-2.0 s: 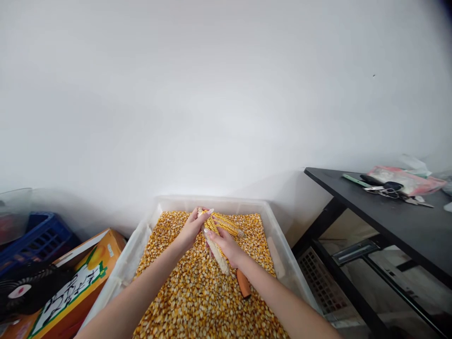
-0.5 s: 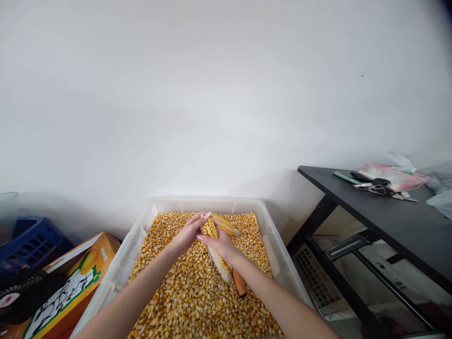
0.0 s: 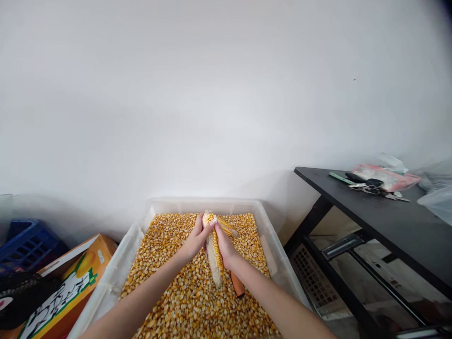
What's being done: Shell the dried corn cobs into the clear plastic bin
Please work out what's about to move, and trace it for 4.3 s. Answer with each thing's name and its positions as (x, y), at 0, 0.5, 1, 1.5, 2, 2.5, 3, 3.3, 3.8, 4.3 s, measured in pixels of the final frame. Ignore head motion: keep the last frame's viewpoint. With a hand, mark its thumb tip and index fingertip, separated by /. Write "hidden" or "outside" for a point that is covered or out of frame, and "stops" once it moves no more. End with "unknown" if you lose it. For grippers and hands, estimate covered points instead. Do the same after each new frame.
partly shelled corn cob: (213, 250) (212, 252) (209, 258) (210, 262) (209, 258) (210, 256) (213, 255) (209, 259) stops
left hand: (214, 222)/(212, 214) (210, 222)/(211, 215) (206, 223)/(207, 219) (206, 226)/(207, 222) (206, 219)/(208, 222) (209, 222)/(209, 216) (206, 222)/(210, 216) (209, 221)/(209, 222) (205, 219)/(208, 223) (204, 219)/(206, 226)
right hand: (216, 218)/(199, 226) (216, 220)/(201, 224) (212, 226)/(203, 224) (212, 229)/(196, 235) (211, 226)/(198, 229) (214, 225)/(198, 229) (217, 223)/(199, 229) (211, 227)/(203, 223) (212, 224)/(198, 231) (209, 228)/(201, 228)

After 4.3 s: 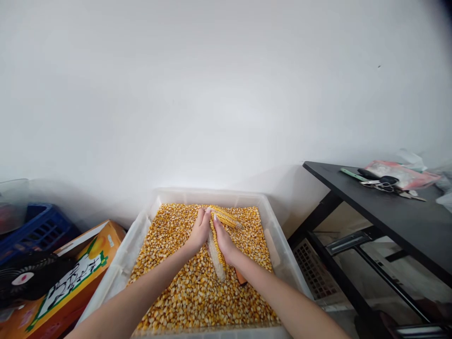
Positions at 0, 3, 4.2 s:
partly shelled corn cob: (215, 247) (221, 242) (215, 229)
left hand: (210, 209)/(212, 216) (219, 214)/(217, 207) (224, 216)/(224, 209)
right hand: (215, 218)/(206, 218) (221, 211)/(208, 217) (230, 207)/(223, 210)

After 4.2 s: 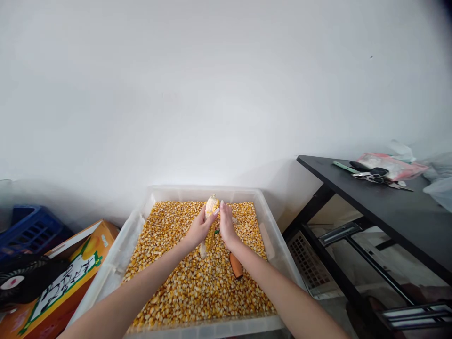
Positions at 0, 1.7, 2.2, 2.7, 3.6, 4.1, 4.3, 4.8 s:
partly shelled corn cob: (209, 226) (214, 231) (214, 228) (219, 228) (225, 224) (223, 225) stops
left hand: (218, 212)/(219, 206) (219, 215)/(224, 211) (213, 211)/(225, 224) (222, 219)/(227, 225) (224, 220)/(226, 226) (221, 219)/(225, 223) (221, 219)/(224, 223) (224, 223)/(226, 225)
right hand: (224, 203)/(217, 206) (225, 203)/(225, 204) (226, 201)/(226, 201) (232, 202)/(233, 201) (238, 199)/(239, 202) (235, 204)/(238, 205) (235, 204)/(237, 205) (230, 204)/(234, 205)

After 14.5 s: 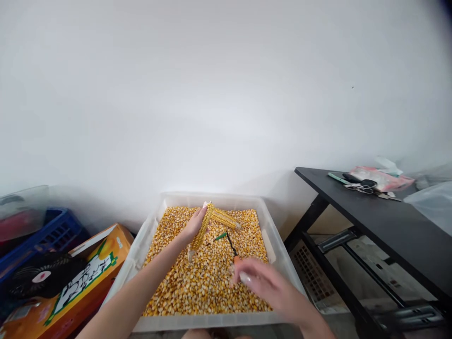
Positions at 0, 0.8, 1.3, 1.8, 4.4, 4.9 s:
partly shelled corn cob: (201, 230) (205, 238) (213, 230) (205, 235) (215, 230) (216, 245)
left hand: (207, 205)/(212, 213) (212, 207)/(223, 223) (219, 215)/(224, 218) (214, 210)/(222, 222) (210, 211)/(221, 218) (209, 224)/(214, 220)
right hand: (243, 277)/(232, 277) (217, 217)/(215, 211) (222, 211)/(220, 216) (219, 214)/(217, 216) (232, 222)/(227, 215) (214, 228)/(210, 221)

